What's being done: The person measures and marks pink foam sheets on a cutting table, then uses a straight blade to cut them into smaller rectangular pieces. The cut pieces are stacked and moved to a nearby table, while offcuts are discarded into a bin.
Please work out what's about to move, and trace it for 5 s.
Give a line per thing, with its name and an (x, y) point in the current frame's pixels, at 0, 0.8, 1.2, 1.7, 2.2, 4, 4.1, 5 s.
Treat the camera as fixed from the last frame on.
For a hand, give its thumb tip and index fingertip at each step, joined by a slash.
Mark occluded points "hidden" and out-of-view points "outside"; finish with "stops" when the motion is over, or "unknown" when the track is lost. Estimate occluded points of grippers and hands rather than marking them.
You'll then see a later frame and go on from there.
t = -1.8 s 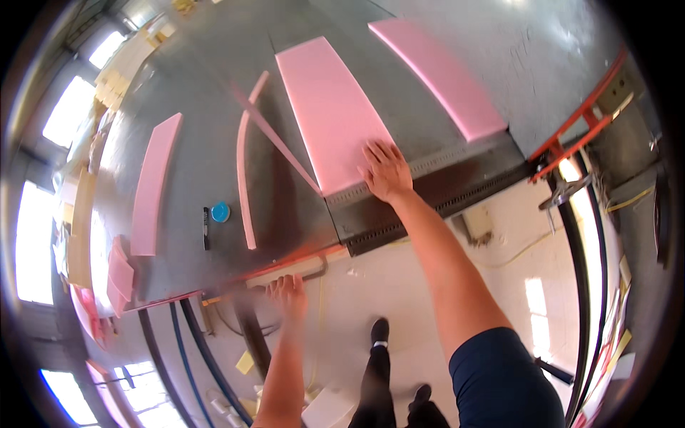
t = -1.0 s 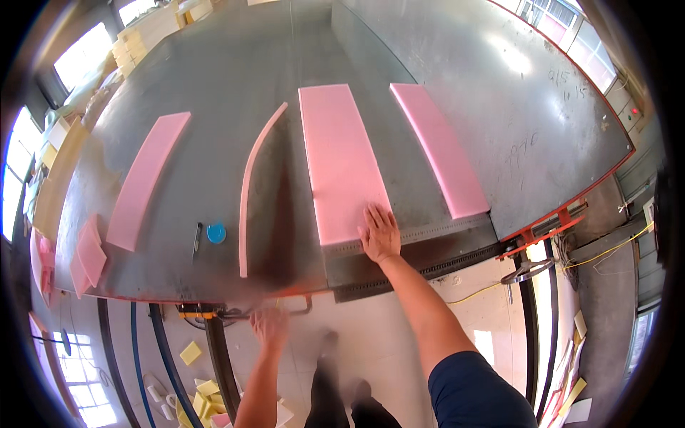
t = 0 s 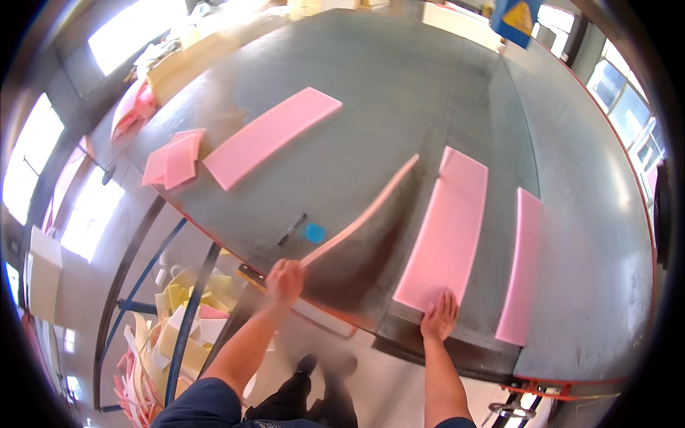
pink foam sheet: (446, 230) (460, 229) (455, 231) (485, 258) (493, 262) stops
pink foam sheet: (270, 136) (270, 136) (270, 136) (270, 136) (270, 136) (288, 136) (273, 122) (434, 227)
thin pink foam strip: (364, 217) (135, 254) hidden hidden hidden hidden hidden hidden
left hand: (293, 266)/(290, 266) (221, 255)/(212, 248) (414, 218)/(411, 208) (464, 230)/(461, 219) (472, 236)/(466, 224) (237, 182)/(230, 188) (227, 164)/(230, 165) (370, 236)/(367, 226)
right hand: (433, 306)/(444, 292) (445, 314)/(453, 315) (435, 312)/(426, 314) (466, 326)/(457, 328) (472, 331)/(463, 334) (380, 304)/(377, 311) (374, 293)/(370, 300) (433, 307)/(431, 310)

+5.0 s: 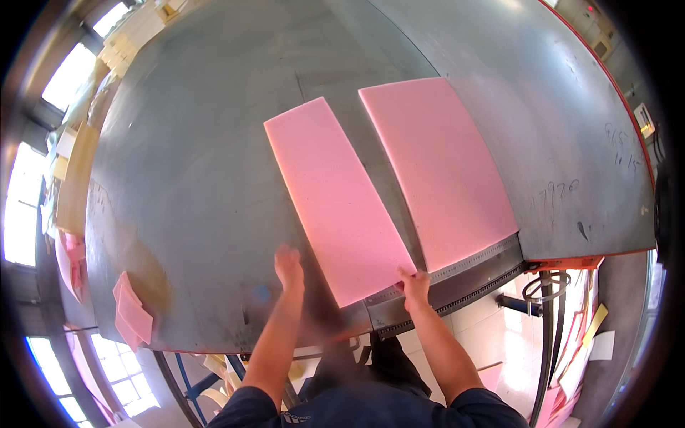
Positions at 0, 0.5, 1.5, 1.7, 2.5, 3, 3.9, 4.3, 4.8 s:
pink foam sheet: (337, 203) (350, 207) (360, 197) (357, 195) (361, 195) (357, 193) (364, 195) (354, 187) (367, 194)
left hand: (295, 253)/(286, 245) (304, 214)/(301, 202) (322, 204)/(322, 198) (321, 206)/(320, 197) (321, 199)/(317, 190) (322, 202)/(318, 192) (321, 187)/(310, 180) (314, 181)/(303, 170) (314, 212)/(310, 198)
right hand: (398, 268)/(398, 269) (393, 280)/(389, 286) (401, 281)/(394, 289) (400, 280)/(394, 288) (400, 280)/(394, 287) (401, 280)/(394, 288) (414, 270)/(424, 250) (411, 274)/(420, 253) (406, 271)/(416, 249)

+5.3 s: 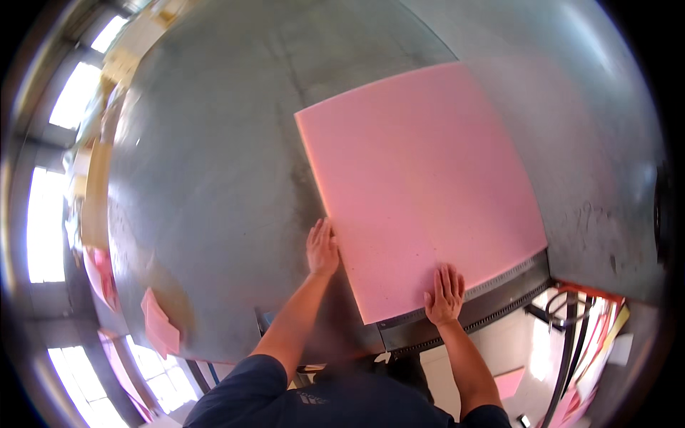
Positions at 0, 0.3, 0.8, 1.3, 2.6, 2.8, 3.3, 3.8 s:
pink foam sheet: (437, 180) (430, 185) (432, 195) (440, 218) (454, 217) (457, 214) (456, 210) (451, 201)
narrow pink foam sheet: (495, 160) (495, 160) (496, 169) (505, 189) (521, 215) (526, 215) (528, 220) (516, 221)
pink foam sheet: (364, 205) (363, 210) (362, 219) (367, 228) (377, 241) (379, 237) (380, 238) (378, 232)
sliding metal cutting table: (278, 144) (278, 144) (279, 160) (275, 175) (277, 201) (274, 196) (280, 183) (277, 178)
left hand: (333, 237)/(328, 220) (335, 240)/(330, 223) (335, 236)/(329, 220) (329, 229)/(324, 214) (358, 355)/(354, 354) (357, 353)/(352, 352) (360, 352)/(353, 348) (369, 362)/(358, 352)

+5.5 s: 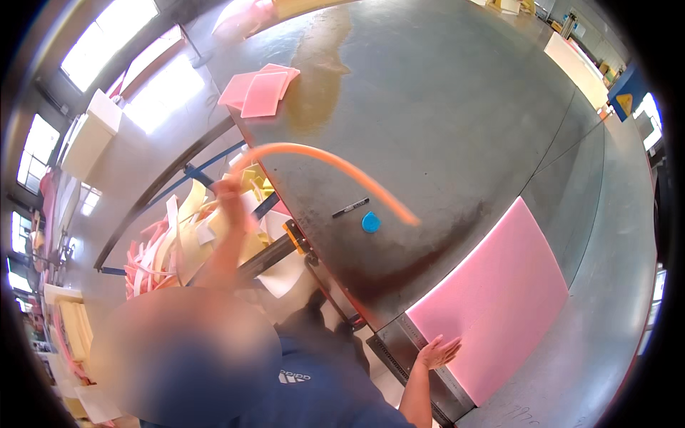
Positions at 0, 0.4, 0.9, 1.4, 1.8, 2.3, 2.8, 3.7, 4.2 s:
thin pink foam strip: (326, 157) (175, 195) hidden hidden hidden hidden hidden hidden hidden
black marker pen: (351, 208) (351, 208) (337, 203) (416, 320) (477, 355) (501, 385) (526, 299) (547, 329) (509, 328)
left hand: (234, 184)/(233, 184) (154, 251)/(142, 250) (280, 231)/(275, 214) (391, 312)/(387, 309) (412, 321)/(400, 320) (413, 314)/(408, 310) (413, 318)/(407, 315) (419, 323)/(410, 318) (415, 330)/(409, 325)
right hand: (442, 336)/(460, 339) (374, 219)/(376, 200) (357, 214)/(357, 215) (423, 326)/(420, 322) (467, 358)/(472, 353) (496, 389)/(494, 389) (519, 300)/(520, 299) (543, 333)/(540, 334) (502, 330)/(501, 331)

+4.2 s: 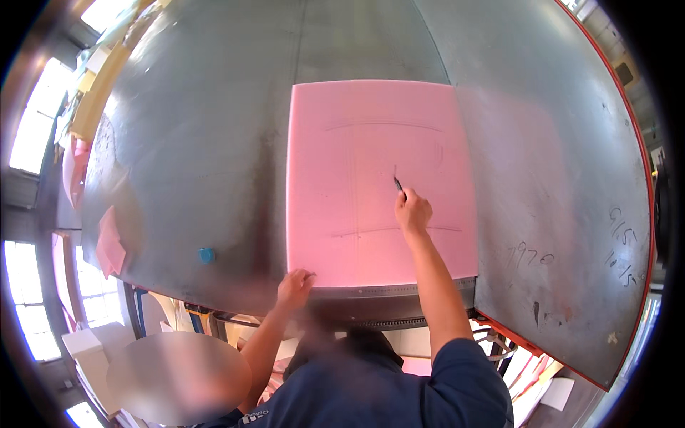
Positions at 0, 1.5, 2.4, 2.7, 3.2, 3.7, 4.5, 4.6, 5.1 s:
pink foam sheet: (391, 180) (391, 180) (391, 180) (391, 180) (391, 180) (383, 184) (381, 145) (343, 137) (309, 211)
narrow pink foam sheet: (447, 180) (447, 180) (514, 157) (484, 150) (420, 177) (415, 177) (438, 150) (394, 141) (356, 209)
pink foam sheet: (323, 184) (323, 184) (346, 190) (340, 185) (336, 188) (333, 189) (328, 193) (322, 195) (293, 211)
black marker pen: (399, 187) (308, 273) (301, 247) (300, 248) (300, 248) (298, 250) (303, 253) (308, 257) (312, 280)
left hand: (314, 276)/(308, 276) (313, 285)/(304, 281) (302, 258)/(297, 260) (307, 259)/(304, 255) (310, 260)/(307, 255) (311, 261)/(307, 256) (322, 263)/(319, 267) (326, 266)/(324, 270) (324, 291)/(322, 293)
right hand: (402, 192)/(404, 192) (403, 276)/(405, 278) (531, 209)/(536, 194) (476, 243)/(483, 228) (421, 270)/(429, 262) (415, 269)/(423, 268) (426, 263)/(419, 244) (406, 269)/(402, 257) (371, 297)/(367, 289)

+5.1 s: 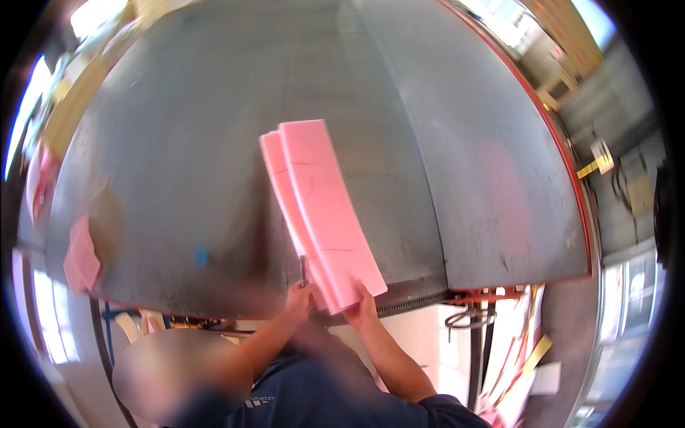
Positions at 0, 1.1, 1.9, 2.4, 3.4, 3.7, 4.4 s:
pink foam sheet: (294, 214) outside hidden hidden hidden hidden hidden
narrow pink foam sheet: (330, 214) outside outside hidden hidden hidden hidden
pink foam sheet: (284, 212) outside hidden hidden hidden hidden hidden
black marker pen: (303, 271) (420, 420) outside hidden hidden hidden hidden
left hand: (312, 284)/(310, 286) outside outside unknown
right hand: (355, 280)/(348, 278) outside unknown

